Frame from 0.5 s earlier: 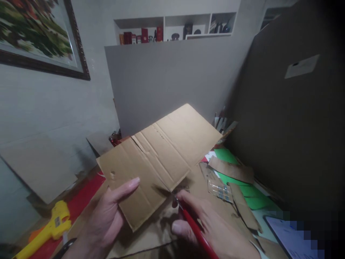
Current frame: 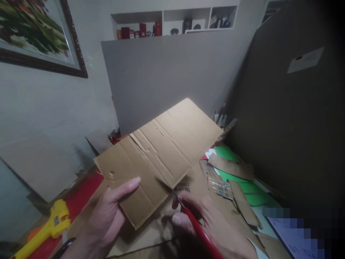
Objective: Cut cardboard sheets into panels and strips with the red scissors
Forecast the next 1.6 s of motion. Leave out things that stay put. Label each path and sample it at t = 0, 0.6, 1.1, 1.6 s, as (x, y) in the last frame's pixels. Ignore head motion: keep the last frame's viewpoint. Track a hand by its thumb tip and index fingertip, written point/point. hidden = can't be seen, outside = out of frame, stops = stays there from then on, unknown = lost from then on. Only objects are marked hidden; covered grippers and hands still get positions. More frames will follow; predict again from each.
large creased cardboard sheet: (175, 140) (182, 146) (182, 144) (195, 148)
small cardboard panel: (128, 180) (134, 180) (133, 185) (138, 192)
left hand: (142, 180)/(139, 167) (145, 182)/(145, 172) (145, 183)/(140, 169) (150, 190)/(142, 170)

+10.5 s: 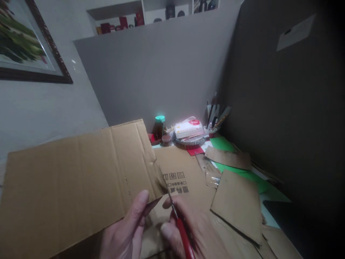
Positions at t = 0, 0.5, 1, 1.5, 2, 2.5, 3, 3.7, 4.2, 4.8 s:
red-handled scissors: (178, 219) (178, 217) (180, 219) (181, 218) (184, 219) (187, 211) (183, 218) (186, 214) (187, 212) (188, 209)
large creased cardboard sheet: (81, 187) (93, 189) (99, 191) (105, 192) (105, 194) (111, 195) (111, 190) (113, 194) stops
left hand: (147, 189)/(147, 186) (149, 188)/(156, 187) (155, 192)/(164, 194) (156, 192)/(164, 195) (158, 196)/(166, 199) (163, 200)/(171, 210) (160, 199)/(161, 188) (165, 204)/(171, 204) (164, 207)/(171, 207) (166, 208)/(177, 206)
right hand: (161, 225)/(164, 216) (163, 215)/(167, 229) (162, 214)/(169, 222) (165, 212)/(170, 224) (167, 210)/(172, 225) (170, 205)/(174, 216) (161, 213)/(168, 217) unknown

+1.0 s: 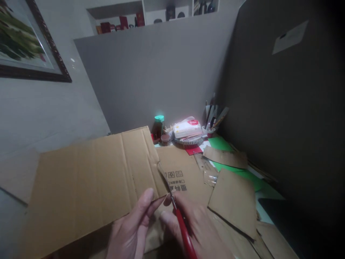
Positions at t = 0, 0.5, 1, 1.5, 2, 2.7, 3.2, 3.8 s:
red-handled scissors: (178, 214) (179, 214) (182, 214) (185, 208) (182, 213) (184, 210) (186, 208) (187, 206)
large creased cardboard sheet: (100, 187) (106, 189) (106, 190) (112, 192) (111, 186) (114, 191) stops
left hand: (155, 189)/(163, 191) (156, 189)/(164, 192) (157, 192)/(165, 195) (162, 197)/(170, 206) (159, 196)/(161, 185) (164, 201)/(170, 201) (164, 203)/(170, 204) (165, 205)/(175, 202)
right hand: (161, 210)/(168, 218) (164, 208)/(169, 220) (166, 206)/(171, 221) (169, 202)/(173, 212) (160, 209)/(167, 213) unknown

